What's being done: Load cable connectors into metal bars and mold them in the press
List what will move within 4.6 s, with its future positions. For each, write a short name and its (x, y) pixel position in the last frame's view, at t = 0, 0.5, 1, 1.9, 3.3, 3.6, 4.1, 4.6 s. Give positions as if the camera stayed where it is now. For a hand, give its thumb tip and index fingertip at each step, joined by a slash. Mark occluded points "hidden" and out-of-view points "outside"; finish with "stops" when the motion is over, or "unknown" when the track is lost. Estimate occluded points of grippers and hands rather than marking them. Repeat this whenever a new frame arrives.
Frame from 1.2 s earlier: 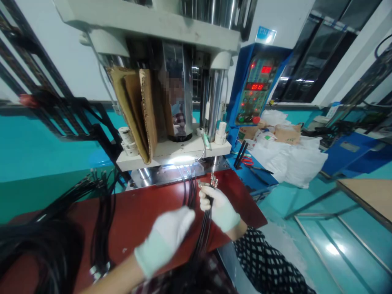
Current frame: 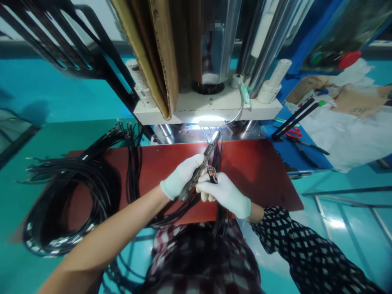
right hand: (198, 187)/(200, 195) (198, 188)/(201, 195) (197, 188)/(201, 194) (206, 187)/(208, 182) (207, 172)/(205, 175) (204, 178)/(206, 175) (198, 178)/(200, 184) (208, 170)/(207, 173)

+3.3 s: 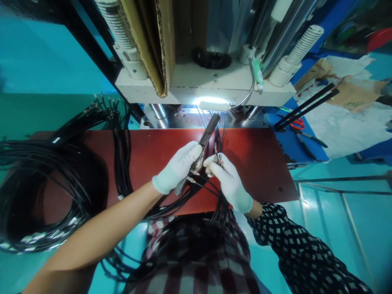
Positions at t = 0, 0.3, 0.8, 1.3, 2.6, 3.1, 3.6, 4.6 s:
right hand: (210, 162)/(207, 166) (205, 169)/(207, 165) (199, 168)/(201, 175) (210, 161)/(209, 163) (201, 166)/(207, 171) (220, 147)/(214, 149) (205, 153)/(207, 164) (226, 168)/(223, 171)

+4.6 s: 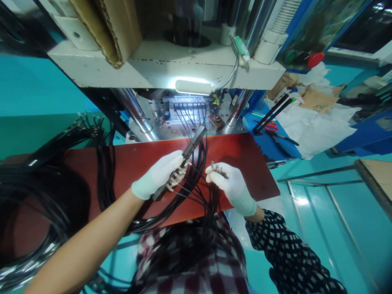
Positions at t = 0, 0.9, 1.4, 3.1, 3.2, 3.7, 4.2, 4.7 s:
bundle of black cables with metal connectors: (211, 208) (209, 207) (209, 207) (207, 207) (208, 209) (204, 207) (170, 211) (208, 204)
long grey metal bar: (181, 163) (186, 169) (184, 169) (178, 168) (181, 170) (178, 169) (109, 152) (178, 172)
left hand: (185, 158)/(185, 166) (193, 166)/(187, 174) (190, 165)/(191, 173) (184, 163)/(188, 170) (188, 166)/(190, 174) (184, 164)/(188, 172) (119, 149)/(123, 160) (188, 165)/(182, 176)
right hand: (207, 172)/(206, 175) (202, 168)/(203, 168) (206, 168)/(207, 175) (224, 159)/(216, 161) (214, 162)/(211, 169) (209, 159)/(209, 166) (265, 154)/(261, 157) (205, 157)/(208, 165)

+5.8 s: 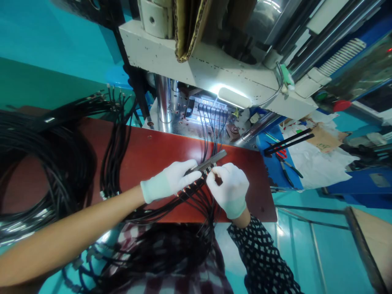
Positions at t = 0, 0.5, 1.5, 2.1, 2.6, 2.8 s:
bundle of black cables with metal connectors: (208, 212) (207, 213) (204, 219) (200, 225) (197, 229) (196, 228)
right hand: (214, 170)/(213, 173) (213, 171)/(213, 174) (204, 177)/(205, 177) (196, 182)/(198, 181) (190, 187)/(192, 185) (192, 182)/(193, 189)

